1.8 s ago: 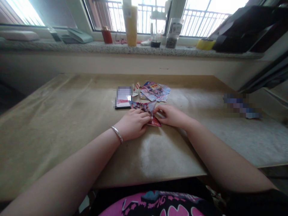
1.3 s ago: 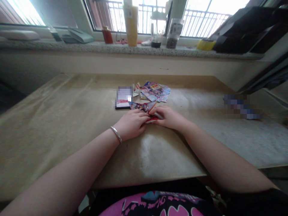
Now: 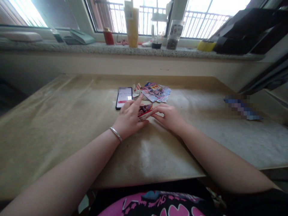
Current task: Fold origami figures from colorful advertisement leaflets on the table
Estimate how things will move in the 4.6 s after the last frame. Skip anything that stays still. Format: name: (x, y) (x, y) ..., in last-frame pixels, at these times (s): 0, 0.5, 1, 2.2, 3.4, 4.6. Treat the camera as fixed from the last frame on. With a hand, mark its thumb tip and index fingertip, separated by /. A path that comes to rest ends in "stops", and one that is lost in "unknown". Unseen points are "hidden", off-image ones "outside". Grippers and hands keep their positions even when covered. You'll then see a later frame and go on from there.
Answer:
folded colorful advertisement leaflet: (145, 111) (145, 112) (147, 112) (150, 112) (150, 117) (153, 114)
left hand: (146, 120)/(143, 95) (148, 117)/(147, 107) (150, 114)/(147, 111) (149, 114)/(149, 109) stops
right hand: (152, 115)/(150, 115) (154, 112)/(155, 113) (151, 115)/(149, 113) (157, 111)/(153, 110) (156, 111)/(155, 111) (158, 110)/(157, 110)

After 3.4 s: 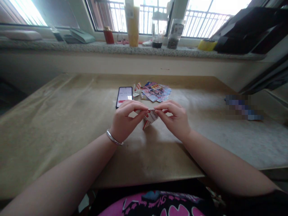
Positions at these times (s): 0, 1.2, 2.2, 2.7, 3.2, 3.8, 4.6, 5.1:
folded colorful advertisement leaflet: (150, 116) (153, 114) (151, 112) (151, 114) (151, 115) (151, 113) (149, 111) (150, 109)
left hand: (148, 111)/(147, 110) (148, 113)/(150, 110) (150, 113)/(147, 114) (151, 115)/(148, 117) (150, 117)/(147, 119) (149, 115)/(146, 117) (143, 108)/(142, 111) (143, 109)/(143, 109)

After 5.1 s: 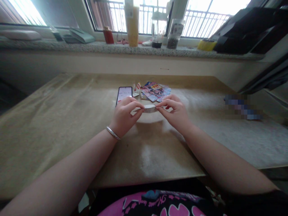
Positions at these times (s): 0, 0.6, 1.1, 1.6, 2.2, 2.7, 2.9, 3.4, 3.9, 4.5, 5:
folded colorful advertisement leaflet: (149, 109) (149, 102) (149, 101) (148, 103) (148, 104) (149, 106) (148, 103) (149, 101) (150, 103) (152, 109) (153, 112)
left hand: (143, 109)/(143, 109) (142, 105)/(143, 105) (142, 108)/(143, 106) (140, 107)/(133, 100) (143, 108)/(143, 102) (145, 109)/(145, 105) (142, 105)/(142, 103) (144, 106)/(143, 103) (145, 110)/(144, 107) (146, 121)/(154, 107) (148, 117)/(152, 114)
right hand: (158, 107)/(156, 107) (156, 107)/(155, 106) (156, 105)/(161, 105) (154, 108)/(162, 106) (154, 106)/(159, 107) (154, 107)/(158, 109) (154, 107)/(158, 109) (158, 103)/(161, 104) (158, 102)/(160, 102) (154, 106)/(152, 103) (153, 108)/(153, 109)

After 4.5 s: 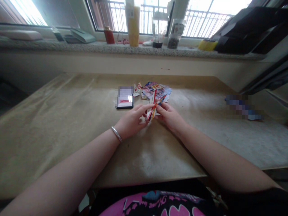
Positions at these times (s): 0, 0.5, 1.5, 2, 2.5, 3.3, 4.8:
folded colorful advertisement leaflet: (153, 109) (154, 112) (150, 115) (150, 108) (150, 108) (150, 109) (149, 106)
left hand: (147, 121)/(155, 107) (148, 117)/(153, 114) (150, 113)/(146, 114) (143, 107)/(139, 108) (142, 108)/(141, 106) (141, 108)/(139, 104) (149, 110)/(145, 110)
right hand: (155, 106)/(153, 103) (154, 108)/(154, 109) (149, 112)/(152, 112) (156, 105)/(159, 107) (156, 106)/(160, 109) (155, 106)/(160, 111) (152, 109)/(154, 111)

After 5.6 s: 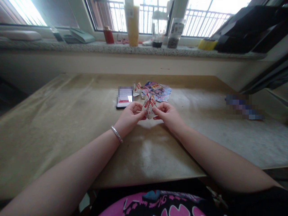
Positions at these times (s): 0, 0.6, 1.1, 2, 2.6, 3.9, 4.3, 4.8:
folded colorful advertisement leaflet: (150, 107) (150, 107) (148, 104) (150, 109) (150, 108) (150, 111) (149, 114) (149, 117)
left hand: (151, 111)/(143, 109) (152, 113)/(146, 110) (153, 116)/(149, 111) (152, 121)/(151, 111) (151, 117)/(150, 113) (151, 111)/(147, 111) (151, 111)/(146, 112) (151, 114)/(147, 113)
right hand: (151, 108)/(157, 112) (150, 110)/(153, 108) (149, 113)/(152, 111) (149, 121)/(149, 111) (149, 120)/(148, 113) (151, 111)/(153, 111) (151, 113)/(153, 112) (150, 115)/(153, 116)

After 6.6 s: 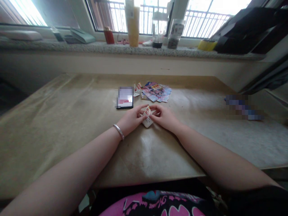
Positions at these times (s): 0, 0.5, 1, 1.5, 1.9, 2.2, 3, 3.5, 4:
left hand: (147, 117)/(148, 106) (146, 118)/(148, 106) (146, 118)/(146, 109) (146, 121)/(147, 111) (146, 123)/(147, 111) (145, 121)/(146, 114) (146, 119)/(147, 118) (143, 122)/(148, 122) (140, 121)/(148, 122)
right hand: (148, 116)/(147, 109) (149, 117)/(146, 108) (146, 123)/(146, 111) (145, 126)/(146, 111) (147, 128)/(146, 111) (150, 121)/(147, 110) (149, 119)/(146, 115) (151, 118)/(144, 116) (149, 115)/(146, 109)

